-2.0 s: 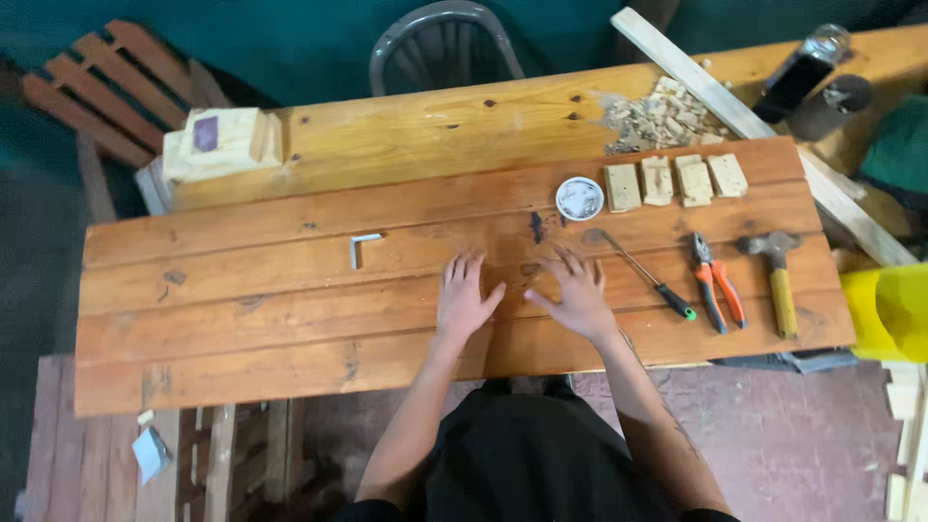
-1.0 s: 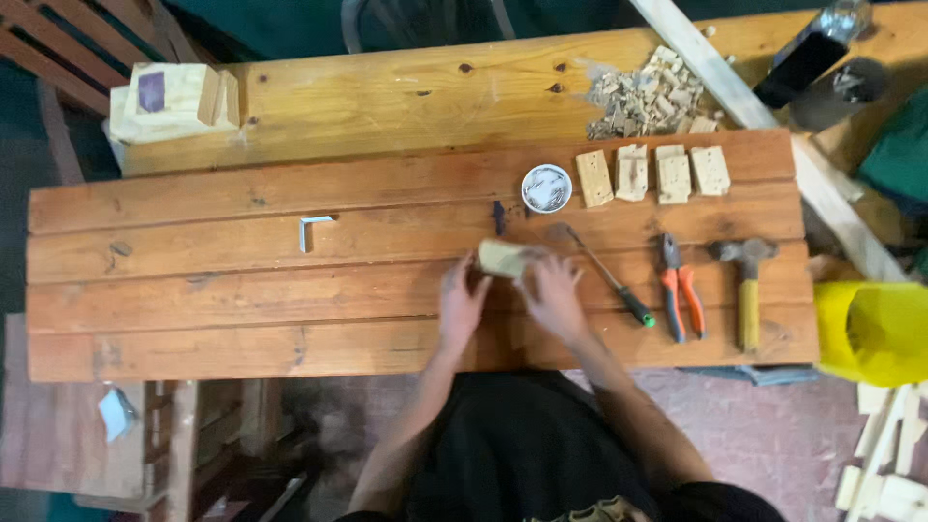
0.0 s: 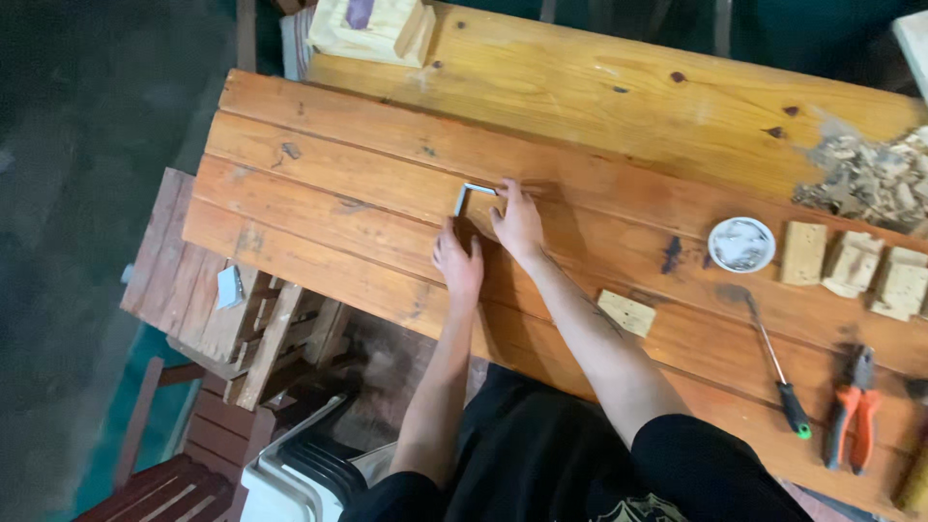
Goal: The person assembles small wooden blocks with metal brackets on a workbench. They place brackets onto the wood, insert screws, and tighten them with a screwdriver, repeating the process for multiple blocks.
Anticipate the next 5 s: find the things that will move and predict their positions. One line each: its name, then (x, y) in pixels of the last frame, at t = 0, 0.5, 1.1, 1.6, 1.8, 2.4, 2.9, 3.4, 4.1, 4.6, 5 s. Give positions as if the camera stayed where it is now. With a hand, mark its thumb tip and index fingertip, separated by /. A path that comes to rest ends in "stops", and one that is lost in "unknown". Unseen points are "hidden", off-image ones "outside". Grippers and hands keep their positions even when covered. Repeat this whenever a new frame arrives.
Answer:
metal L-shaped bracket: (470, 193) (474, 199) (612, 306) (618, 314) (617, 313) (619, 309) stops
left hand: (474, 240)/(447, 217) (478, 245)/(455, 223) (593, 305)/(597, 292) (608, 318)/(612, 297) (609, 318)/(612, 301) (610, 313)/(612, 296) (605, 312)/(608, 287) (609, 325)/(591, 317) (617, 326)/(617, 314) stops
right hand: (494, 211)/(501, 184) (492, 221)/(498, 203) (625, 315)/(627, 301) (631, 323)/(635, 319) (631, 322)/(632, 318) (630, 319)/(635, 314) (630, 317)/(634, 313) (629, 317)/(634, 311) (735, 240)/(735, 236) (643, 310)/(641, 304) (629, 308)/(632, 305)

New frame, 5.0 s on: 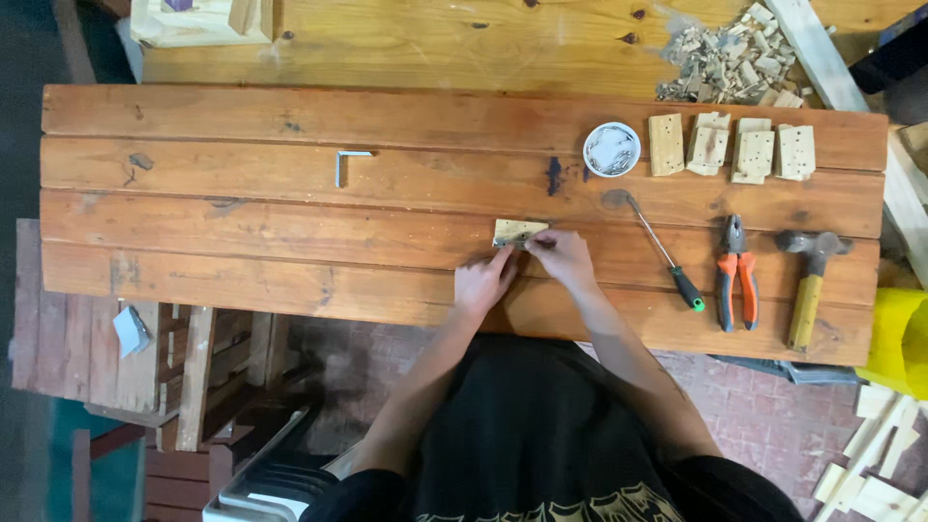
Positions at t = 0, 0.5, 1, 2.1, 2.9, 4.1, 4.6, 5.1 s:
screwdriver with black and green handle: (668, 260) (668, 260) (668, 260) (550, 232) (537, 236) (529, 231) (523, 230) (513, 237)
left hand: (511, 262)/(512, 250) (515, 258)/(515, 248) (520, 242)/(518, 236) (518, 240)/(515, 237) (512, 242)/(509, 241) stops
right hand: (525, 243)/(528, 239) (524, 248)/(526, 244) (596, 255)/(613, 246) (547, 232)/(562, 218) (521, 233)/(561, 236) (515, 234)/(550, 222) (533, 234)/(549, 227) (512, 252)/(526, 244)

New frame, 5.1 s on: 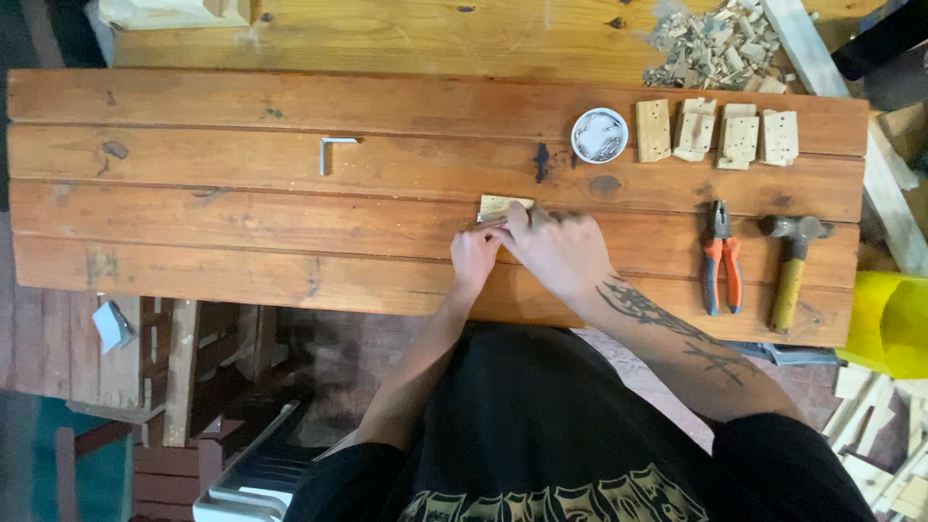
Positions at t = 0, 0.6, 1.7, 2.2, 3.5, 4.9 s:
screwdriver with black and green handle: (509, 218) (533, 212) (515, 215) (515, 218) (602, 228) (595, 239)
left hand: (503, 228)/(503, 228) (506, 225)/(505, 223) (507, 227)/(505, 224) (508, 222)/(506, 221) (508, 229)/(506, 223) (514, 258)/(483, 196)
right hand: (508, 232)/(523, 224) (540, 213)/(558, 207) (535, 222)/(531, 228) (541, 224)/(538, 228) (611, 248)/(623, 246) (603, 164)/(601, 145)

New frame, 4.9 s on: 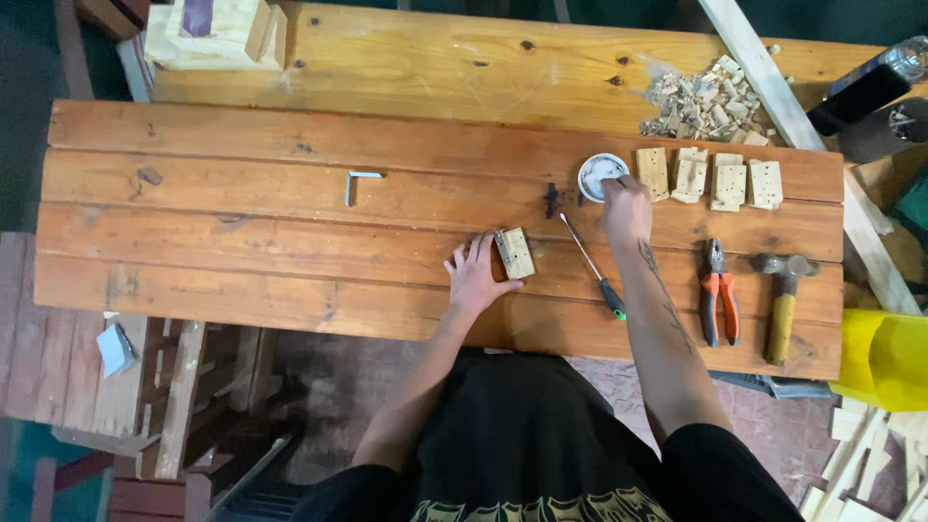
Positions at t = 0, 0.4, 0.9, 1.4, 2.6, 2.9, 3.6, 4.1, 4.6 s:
screwdriver with black and green handle: (596, 271) (596, 271) (596, 271) (596, 271) (555, 240) (554, 242) (555, 242) (551, 246) (531, 242)
left hand: (521, 289)/(492, 230) (520, 290)/(495, 231) (518, 287)/(487, 231) (500, 251)/(499, 242) (516, 247)/(514, 249) stops
right hand: (602, 205)/(600, 188) (520, 243)/(517, 236) (500, 244)/(503, 239) (502, 246)/(508, 240) (546, 243)/(562, 231) (540, 240)/(560, 227) (542, 240)/(566, 232) (537, 242)/(563, 228) (539, 245)/(534, 229)

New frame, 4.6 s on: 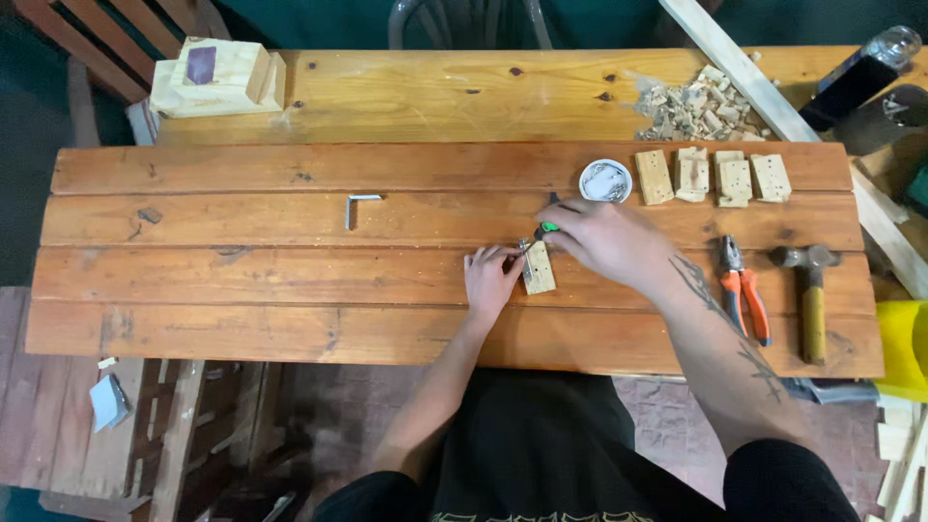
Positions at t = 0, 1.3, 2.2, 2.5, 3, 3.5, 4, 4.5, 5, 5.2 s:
screwdriver with black and green handle: (541, 233) (528, 270) (534, 225) (535, 201) (540, 210) (538, 191) (545, 194) (553, 198) (692, 249) (705, 237)
right hand: (549, 238)/(543, 222) (543, 247)/(538, 238) (548, 237)/(527, 228) (529, 231)/(531, 219) (544, 239)/(546, 240) (550, 232)/(557, 244) (538, 244)/(550, 258) (553, 248)/(556, 245) (653, 297)/(662, 293) (645, 293)/(662, 292)

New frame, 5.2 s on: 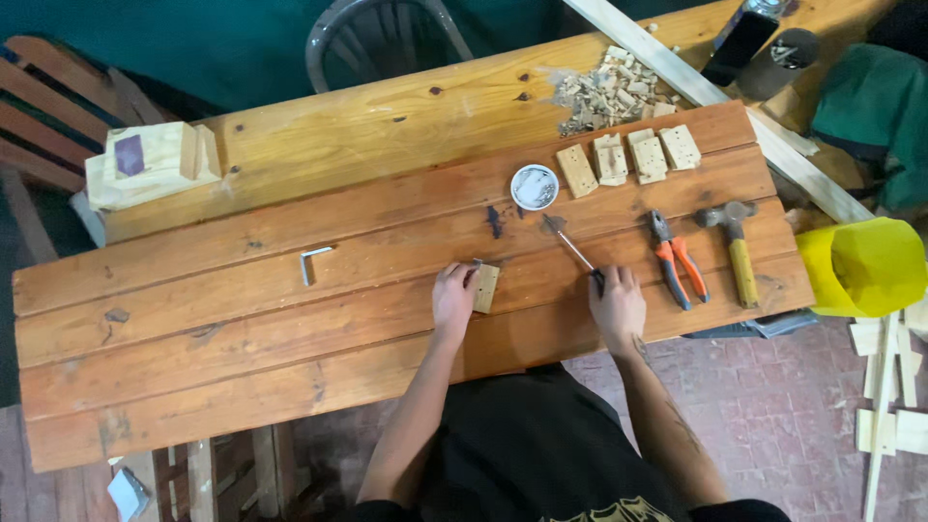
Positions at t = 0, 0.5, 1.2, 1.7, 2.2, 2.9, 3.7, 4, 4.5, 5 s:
small drilled wooden block: (484, 289) (472, 304) (456, 314) (446, 304) (457, 299) (450, 292) (469, 291) (471, 273) (472, 262) (471, 261)
small drilled wooden block: (577, 171) (577, 169) (513, 271) (476, 293) (479, 294) (487, 288) stops
metal L-shaped bracket: (477, 268) (471, 279) (463, 294) (462, 283) (470, 285) (468, 272) (484, 278) (490, 274) stops
screwdriver with black and green handle: (587, 264) (574, 237) stops
left hand: (476, 273)/(477, 270) (470, 290)/(470, 288) (456, 334)/(446, 300) (451, 323)/(445, 289) (471, 323)/(457, 271) (456, 286)/(449, 268) (488, 294)/(467, 268) (480, 291)/(447, 263) (489, 291)/(487, 271) (489, 290)/(491, 270)
right hand: (590, 281)/(604, 278) (570, 205)/(582, 180) (523, 279)/(527, 265) (482, 287)/(477, 272) (488, 287)/(485, 278) (481, 270)/(479, 266) (502, 273)/(502, 267) (504, 277)/(505, 273) (503, 282)/(501, 276) (510, 276)/(504, 270)

